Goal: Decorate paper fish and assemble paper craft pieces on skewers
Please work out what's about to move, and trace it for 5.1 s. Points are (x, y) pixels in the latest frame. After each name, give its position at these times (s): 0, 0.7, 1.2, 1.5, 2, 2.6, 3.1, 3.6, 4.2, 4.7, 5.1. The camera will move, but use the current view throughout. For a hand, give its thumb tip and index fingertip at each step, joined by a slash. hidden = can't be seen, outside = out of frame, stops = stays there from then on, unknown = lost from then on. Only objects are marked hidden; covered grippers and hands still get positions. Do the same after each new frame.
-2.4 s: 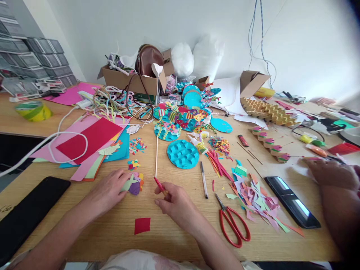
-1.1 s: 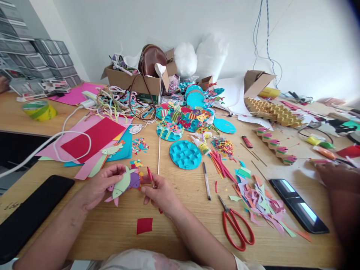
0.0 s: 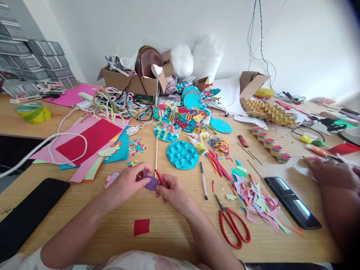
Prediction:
red pen: (162, 181) (191, 179) (199, 190) (198, 178) (200, 183) stops
purple paper fish: (150, 183) (149, 178) (155, 177) (159, 183) (164, 186) (169, 185) stops
left hand: (149, 179)/(151, 176) (148, 176)/(153, 175) (150, 176)/(156, 176) (158, 179)/(160, 183) (158, 185)/(165, 185) (163, 190)/(169, 191) (163, 189)/(170, 191) (165, 191)/(171, 191) (164, 192)/(169, 192) (160, 190)/(169, 193) (153, 189)/(168, 190)
right hand: (156, 189)/(155, 189) (188, 181)/(185, 168) (196, 187)/(191, 178) (195, 187)/(190, 183) (177, 186)/(176, 196) (172, 182)/(173, 184) (176, 181)/(174, 183) (175, 187)/(171, 192) (175, 190)/(170, 193) (192, 195)/(184, 194) (194, 202)/(186, 202)

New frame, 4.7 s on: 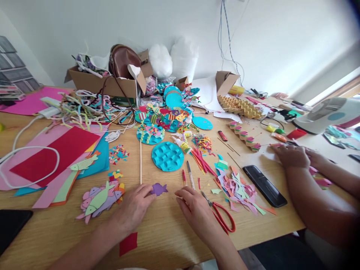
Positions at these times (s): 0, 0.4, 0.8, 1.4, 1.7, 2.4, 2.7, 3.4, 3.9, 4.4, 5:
purple paper fish: (159, 189) (158, 189) (158, 189) (155, 188) (150, 189) (119, 197) (105, 201) (104, 211) (88, 209) (93, 211) (93, 211)
bunch of multicolored paper fish: (100, 200) (100, 200) (100, 200) (103, 202) (106, 199) (101, 199) (103, 198) (100, 205) (95, 203) (92, 208) (92, 209)
left hand: (147, 197)/(157, 199) (138, 199)/(155, 196) (125, 195)/(133, 191) (116, 184)/(118, 181) (113, 196)/(118, 186) unknown
right hand: (179, 197)/(172, 198) (182, 204)/(174, 205) (179, 207)/(171, 208) (161, 190)/(158, 186) (158, 189)/(155, 188) (119, 198)/(117, 194) (118, 198)/(118, 192) (110, 201)/(111, 203) (113, 191)/(110, 187) (103, 199)/(107, 191) (105, 198)/(108, 193)

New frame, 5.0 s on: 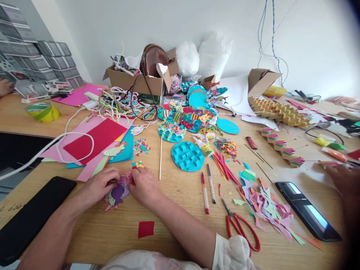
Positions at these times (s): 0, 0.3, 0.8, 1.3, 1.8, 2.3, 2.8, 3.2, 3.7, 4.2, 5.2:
red pen: (205, 193) (205, 193) (205, 193) (205, 193) (205, 193) (205, 181) (206, 191) (206, 193) (203, 192) stops
pink paper fish: (127, 179) (125, 178) (136, 171) (166, 182) (184, 198) (184, 198) (188, 195) stops
bunch of multicolored paper fish: (119, 191) (118, 191) (121, 190) (124, 190) (134, 187) stops
pale wooden skewer: (161, 160) (161, 160) (161, 160) (161, 160) (161, 160) (161, 160) (161, 160) (161, 160) (161, 160) (161, 160) (162, 150)
left hand: (117, 182)/(116, 187) (117, 182)/(116, 187) (122, 181)/(125, 183) (121, 180)/(127, 172) (167, 196)/(179, 201) (163, 202)/(175, 200) (173, 206)/(180, 200) (174, 205)/(184, 200) (161, 189)/(170, 189) (156, 181)/(167, 184) (151, 141)/(158, 141)
right hand: (128, 184)/(130, 180) (129, 178)/(131, 181) (148, 169)/(145, 171) (174, 175)/(170, 178) (186, 181)/(183, 182) (207, 188)/(202, 184) (204, 191)/(198, 187) (207, 193)/(201, 186) (209, 187)/(207, 189) (214, 186)/(210, 183) (158, 167)/(160, 166)

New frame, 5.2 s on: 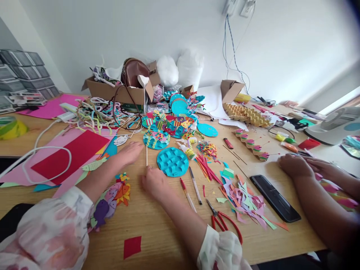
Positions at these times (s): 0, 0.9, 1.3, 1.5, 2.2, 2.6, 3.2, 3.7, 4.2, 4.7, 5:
black pen: (195, 185) (195, 185) (195, 185) (195, 185) (195, 185) (195, 185) (192, 174) (198, 176) (175, 205) (175, 191) (179, 184)
pink paper fish: (171, 202) (171, 202) (171, 202) (171, 202) (171, 202) (171, 202) (171, 202) (171, 202) (171, 203) (169, 195) (169, 193)
pale wooden skewer: (147, 159) (149, 160) (149, 161) (151, 163) (157, 169) (148, 167) (145, 163) stops
left hand: (136, 151)/(143, 149) (137, 149)/(146, 145) (137, 150)/(147, 145) (137, 150)/(146, 145) (132, 151)/(140, 149) (142, 183)/(156, 173) (139, 170)/(151, 163) (156, 192)/(168, 194) (160, 199)/(168, 196) (151, 207)/(163, 202) (153, 210)/(163, 201)
right hand: (144, 176)/(147, 176) (152, 174)/(150, 174) (153, 174)/(152, 175) (153, 175)/(153, 177) (161, 184)/(161, 187) (153, 183)/(152, 183) (191, 180)/(191, 180) (199, 182)/(197, 178) (175, 208)/(174, 209) (179, 195)/(176, 196) (181, 188)/(175, 182)

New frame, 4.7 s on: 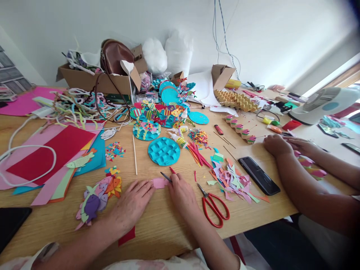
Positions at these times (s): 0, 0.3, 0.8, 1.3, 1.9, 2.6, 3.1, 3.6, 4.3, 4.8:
black pen: (168, 179) (170, 172) (173, 192) (170, 196) (166, 199) (177, 189) (174, 193) stops
bunch of multicolored paper fish: (97, 200) (97, 200) (97, 200) (106, 190) (92, 199) (94, 203) stops
left hand: (144, 196)/(156, 190) (147, 199)/(156, 189) (130, 200)/(142, 191) (103, 195)/(112, 178) (116, 200)/(124, 187) (138, 195)/(154, 187) (147, 192)/(156, 186) stops
right hand: (171, 183)/(169, 183) (172, 176)/(167, 171) (170, 180)/(163, 177) (162, 186)/(161, 184) (161, 190)/(158, 190) (164, 182)/(163, 183) (160, 185)/(158, 186) stops

